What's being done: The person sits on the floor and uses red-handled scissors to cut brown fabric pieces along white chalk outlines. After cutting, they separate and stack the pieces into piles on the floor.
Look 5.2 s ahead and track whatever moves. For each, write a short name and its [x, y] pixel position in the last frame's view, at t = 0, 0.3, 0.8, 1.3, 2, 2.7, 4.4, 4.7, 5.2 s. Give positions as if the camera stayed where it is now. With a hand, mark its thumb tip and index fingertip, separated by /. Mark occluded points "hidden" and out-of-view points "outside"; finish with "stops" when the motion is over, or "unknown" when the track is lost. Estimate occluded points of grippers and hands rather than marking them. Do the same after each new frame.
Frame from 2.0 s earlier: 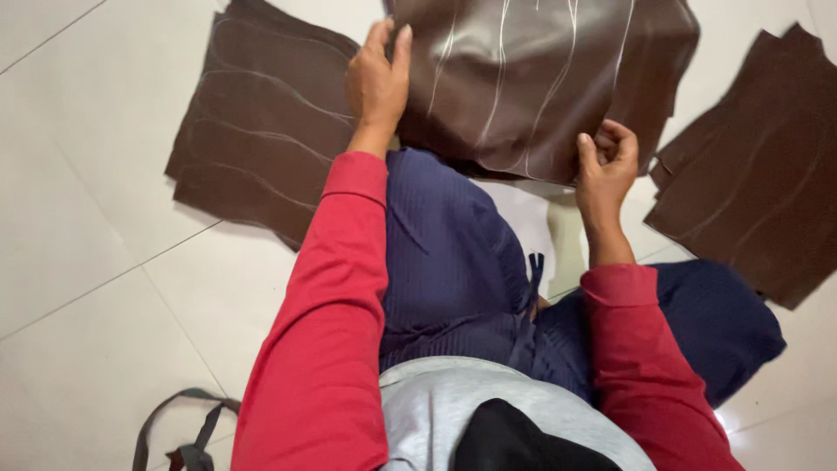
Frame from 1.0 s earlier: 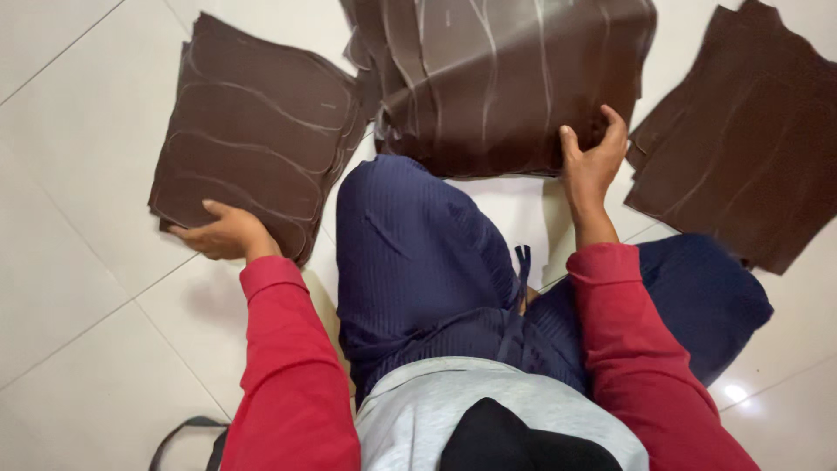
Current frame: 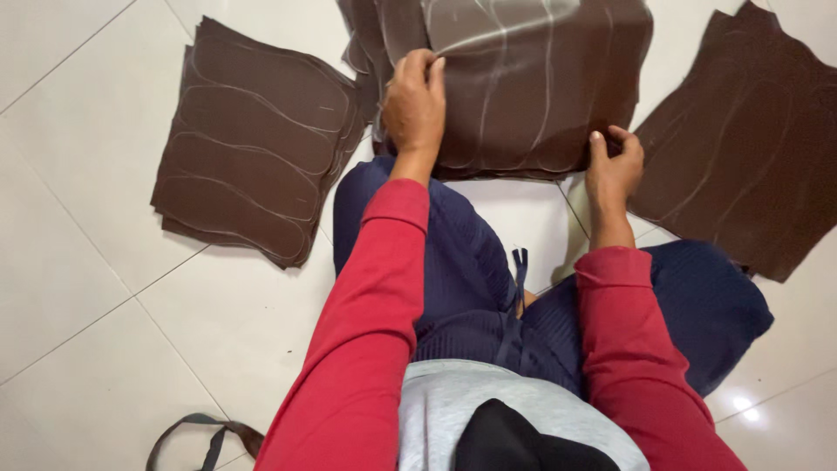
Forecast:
brown sheet with chalk outlines: [536, 76] [535, 73] [479, 76] [262, 149] [261, 139] [257, 138] hidden hidden hidden
brown sheet with chalk outlines: hidden hidden hidden [537, 82] [537, 82] [534, 76] [251, 82] [258, 137] [264, 148]
left hand: [441, 60]/[431, 61] [463, 74]/[439, 71] [316, 50]/[307, 45] [247, 211]/[243, 221] [234, 204]/[219, 219] [459, 45]/[419, 52] [170, 63]/[117, 52] [238, 179]/[215, 174] [238, 207]/[209, 200]

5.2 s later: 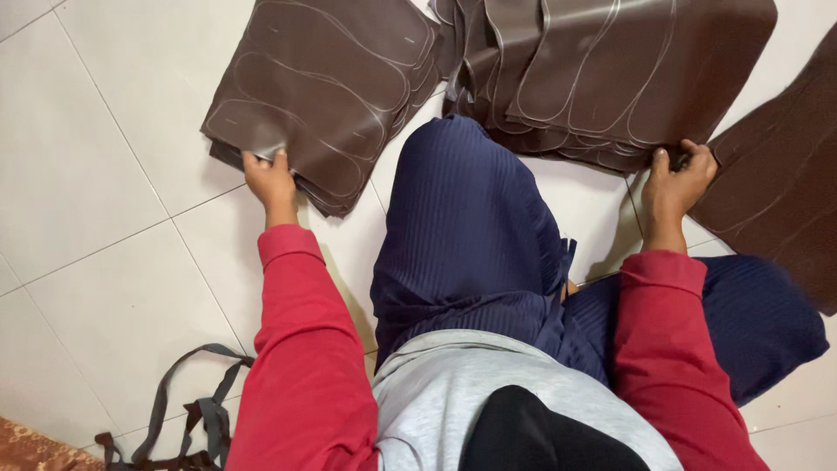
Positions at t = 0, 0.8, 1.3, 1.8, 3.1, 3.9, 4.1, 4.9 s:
brown sheet with chalk outlines: [641, 68] [635, 58] [641, 49] [632, 53] [333, 69] [319, 73] [319, 73] hidden
brown sheet with chalk outlines: hidden hidden hidden hidden [634, 70] [634, 70] [621, 72] [329, 39]
left hand: [284, 148]/[255, 136] [541, 16]/[519, 10] outside [552, 36]/[520, 21] [283, 137]/[281, 135] [368, 51]/[353, 42] [510, 29]/[497, 23] [255, 89]/[244, 91]
right hand: [661, 147]/[686, 137] [660, 148]/[673, 142] [691, 140]/[690, 141] [683, 151]/[704, 153] [660, 160]/[696, 157] [668, 168]/[702, 162] [671, 171]/[708, 163] [666, 163]/[694, 150]

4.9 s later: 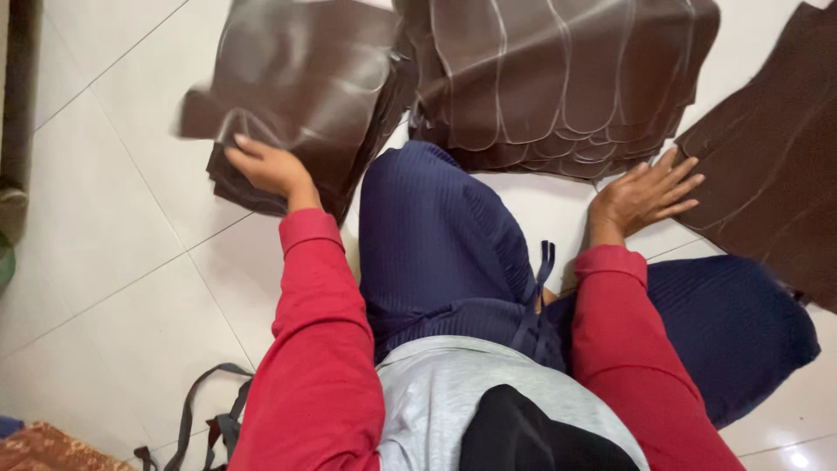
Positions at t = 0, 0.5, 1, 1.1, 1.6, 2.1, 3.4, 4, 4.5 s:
brown sheet with chalk outlines: [298, 85] [296, 117] [298, 117] [298, 117] [298, 117] [298, 117] hidden hidden hidden
brown sheet with chalk outlines: [569, 63] [569, 63] [569, 63] [569, 63] [560, 67] [416, 46] [310, 100] stops
brown sheet with chalk outlines: hidden hidden hidden hidden hidden [573, 84] [573, 84] [564, 63] [374, 69]
left hand: [243, 135]/[237, 137] [252, 172]/[233, 168] [336, 158]/[298, 149] [341, 150]/[304, 141] [431, 47]/[418, 67] [283, 62]/[271, 60] [272, 151]/[208, 169] [466, 29]/[452, 35] [260, 118]/[251, 120]

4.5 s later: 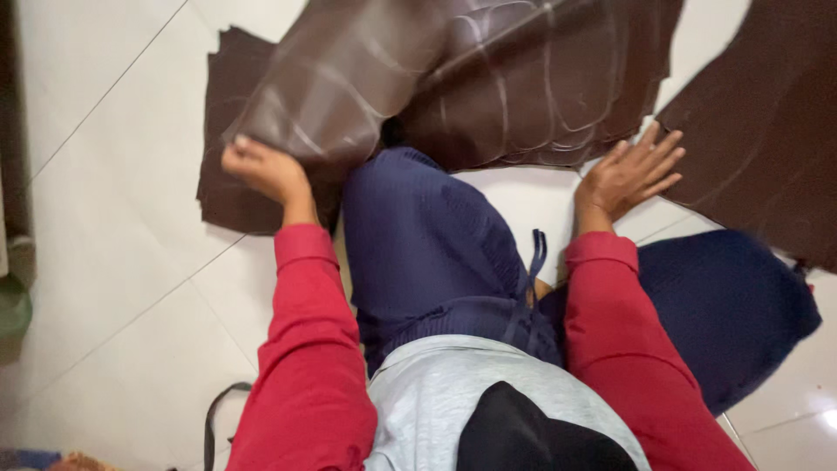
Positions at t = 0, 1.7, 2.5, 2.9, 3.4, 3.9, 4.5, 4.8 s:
brown sheet with chalk outlines: [347, 79] [287, 138] hidden hidden hidden hidden hidden hidden
brown sheet with chalk outlines: [530, 79] [179, 45] [265, 146] [283, 125] stops
stack of brown marked sheets: [765, 131] [765, 131] [765, 131] [765, 131] [765, 131] [765, 131] [754, 113] [743, 120]
red-handled scissors: [801, 283] [801, 283] [801, 283] [801, 283] [801, 283] [814, 274] outside outside
left hand: [244, 139]/[236, 142] [94, 13]/outside [267, 220]/[251, 204] [262, 165]/[217, 157] [555, 182]/[571, 137] [628, 169]/[643, 136] [682, 68]/[664, 40] [697, 80]/[664, 53]
right hand: [627, 141]/[658, 121] [631, 141]/[661, 122] [617, 147]/[654, 128] [640, 167]/[705, 148] [662, 127]/[710, 102] [752, 256]/[796, 260] outside [800, 175]/outside

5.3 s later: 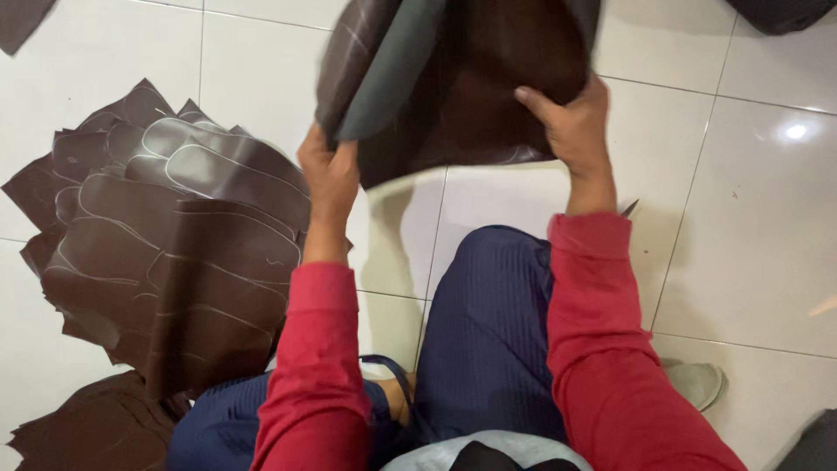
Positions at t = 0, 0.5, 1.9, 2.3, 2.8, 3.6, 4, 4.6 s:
stack of brown marked sheets: [458, 79] [451, 100] [406, 35] [371, 92] stops
small brown sheet with chalk outlines: [222, 290] [222, 290] [222, 290] [222, 290] [222, 290] [318, 235] [315, 254] [330, 256]
left hand: [352, 129]/[350, 108] [325, 154]/[333, 124] [268, 34]/[252, 26] [263, 200]/[202, 180] [167, 319]/[147, 347] [209, 282]/[172, 295] [244, 274]/[229, 280] [233, 279]/[231, 275]
right hand: [522, 96]/[536, 64] [547, 104]/[548, 99] outside [459, 104]/[474, 68] [310, 219]/[325, 177] [438, 196]/[446, 182] [415, 188]/[438, 156] [435, 195]/[441, 179]

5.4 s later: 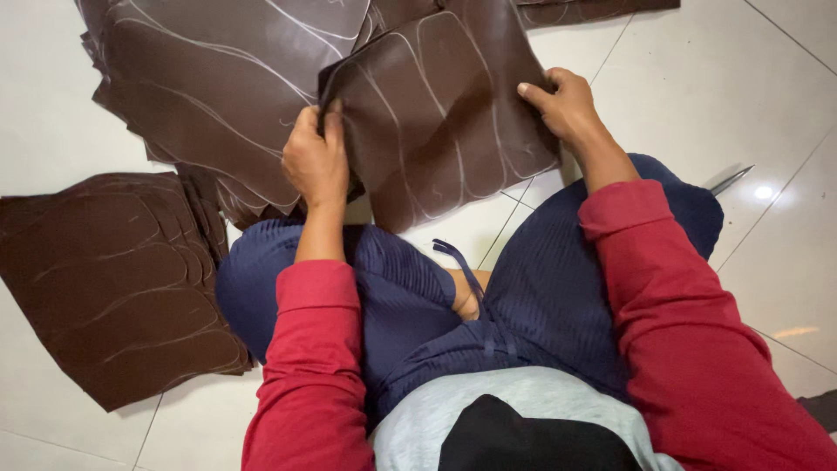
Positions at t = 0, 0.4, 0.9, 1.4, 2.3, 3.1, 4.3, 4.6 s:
small brown sheet with chalk outlines: [438, 115] [428, 119] [626, 93] [685, 117] [674, 82] stops
brown sheet with chalk outlines: [216, 85] [216, 85] [216, 85] [216, 85] [239, 90] [226, 69] [304, 88] [291, 86]
left hand: [336, 105]/[321, 112] [342, 111]/[318, 120] [230, 115]/[168, 115] [205, 128]/[153, 172] [213, 140]/[170, 161] [146, 131]/[145, 130] [263, 128]/[195, 109] [259, 132]/[193, 112]
right hand: [521, 92]/[529, 90] [514, 100]/[527, 80] [709, 88]/[730, 63] [769, 112]/[832, 98] [731, 148]/[780, 135] outside [439, 84]/[454, 72] [431, 87]/[443, 68]

